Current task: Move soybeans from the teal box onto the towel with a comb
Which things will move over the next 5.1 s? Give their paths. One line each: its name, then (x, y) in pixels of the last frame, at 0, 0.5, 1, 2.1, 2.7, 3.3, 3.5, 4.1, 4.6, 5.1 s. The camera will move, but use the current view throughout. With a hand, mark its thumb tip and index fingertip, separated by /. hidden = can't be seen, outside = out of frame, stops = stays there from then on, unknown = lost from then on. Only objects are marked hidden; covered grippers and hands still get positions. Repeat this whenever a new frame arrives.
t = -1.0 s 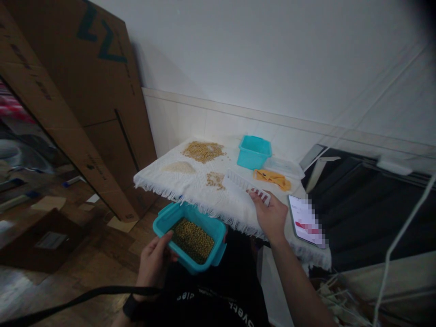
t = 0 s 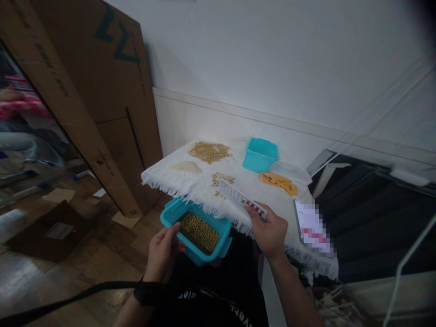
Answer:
teal box with soybeans: (196, 232) (196, 231) hidden (195, 230) (188, 225) stops
white slotted plastic comb: (241, 203) (236, 207) (243, 196) (235, 195) (215, 202) (233, 183) (230, 183) (233, 183) (232, 186) (230, 186)
right hand: (248, 205)/(247, 203) (242, 216)/(242, 211) (250, 201)/(250, 199) (240, 198)/(239, 195) (226, 204)/(221, 200) (241, 186)/(240, 185) (237, 187)/(237, 185) (240, 186)/(240, 185) (239, 187)/(240, 185) (236, 188)/(237, 187)

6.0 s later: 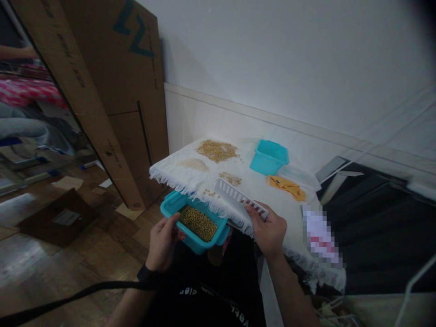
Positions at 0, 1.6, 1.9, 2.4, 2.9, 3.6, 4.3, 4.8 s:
white slotted plastic comb: (240, 203) (251, 190) (245, 189) (234, 179) (235, 179) (254, 197) (245, 194) (245, 194)
left hand: (181, 214)/(179, 224) (177, 222)/(172, 234) (178, 222)/(174, 235) unknown
right hand: (248, 205)/(247, 203) (256, 193)/(257, 191) (250, 196)/(251, 193) (241, 182)/(241, 180) (242, 182)/(242, 180) (263, 201)/(264, 200) (253, 197)/(253, 196) (252, 198)/(252, 196)

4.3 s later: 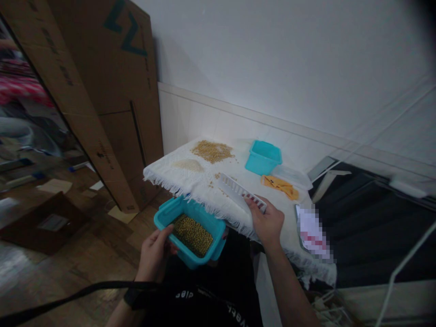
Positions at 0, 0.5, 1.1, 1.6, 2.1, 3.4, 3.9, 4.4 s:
teal box with soybeans: (190, 233) (191, 231) (193, 230) (193, 227) (189, 223) (188, 232) stops
white slotted plastic comb: (240, 194) (240, 194) (235, 197) (225, 207) (224, 182) (250, 181) (248, 180) (245, 187)
right hand: (248, 198)/(248, 196) (247, 198)/(248, 197) (243, 200)/(241, 198) (235, 208)/(233, 205) (230, 187)/(230, 184) (254, 181)/(254, 181) (254, 186)/(253, 185) (252, 192)/(251, 190)

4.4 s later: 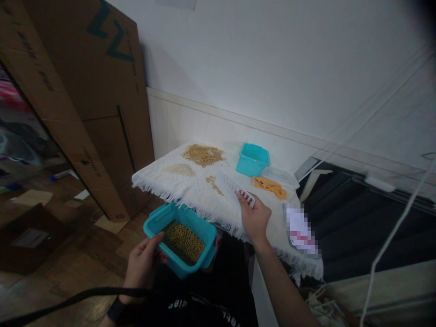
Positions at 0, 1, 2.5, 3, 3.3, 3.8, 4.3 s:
white slotted plastic comb: (234, 190) (242, 201) (235, 198) (231, 195) (231, 195) (224, 197) (224, 197)
right hand: (240, 195)/(240, 193) (249, 206)/(250, 205) (241, 205)/(243, 203) (238, 200)/(239, 198) (236, 199)/(237, 198) (231, 202)/(232, 200) (229, 200)/(229, 198)

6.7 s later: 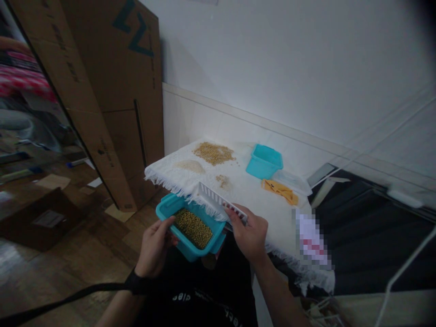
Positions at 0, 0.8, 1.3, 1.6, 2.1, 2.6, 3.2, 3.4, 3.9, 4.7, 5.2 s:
white slotted plastic comb: (221, 203) (237, 187) (246, 178) (254, 171) (242, 171) (235, 172) (234, 174) (233, 174) (233, 176) (241, 184) (242, 187)
left hand: (176, 218)/(174, 227) (172, 221)/(167, 234) (169, 224)/(165, 236) (168, 223)/(166, 236) (170, 225)/(166, 237) (172, 225)/(167, 237) stops
right hand: (229, 209)/(227, 206) (246, 187)/(246, 187) (254, 175)/(258, 174) (263, 166)/(265, 167) (248, 167)/(249, 169) (241, 169)/(243, 173) (241, 171)/(241, 175) (240, 172)/(241, 175) (241, 173)/(241, 174) (249, 179)/(249, 181) (249, 184)/(249, 187)

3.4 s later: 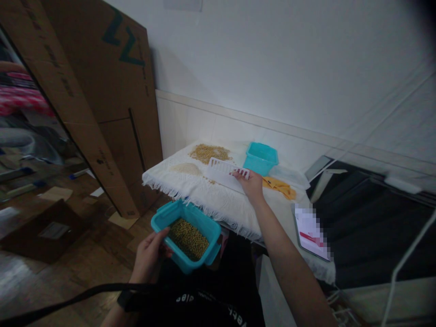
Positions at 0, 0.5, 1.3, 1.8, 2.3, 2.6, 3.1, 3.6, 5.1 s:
white slotted plastic comb: (227, 174) (228, 176) (236, 183) (236, 186) (236, 187) (236, 186) (236, 187) (235, 187) (232, 189)
right hand: (233, 171)/(235, 174) (234, 172)/(235, 173) (242, 178)/(244, 180) (242, 183)/(243, 185) (242, 183)/(243, 185) (241, 184)/(243, 186) (241, 185)/(242, 186) (240, 185)/(242, 187) (239, 188)/(240, 189)

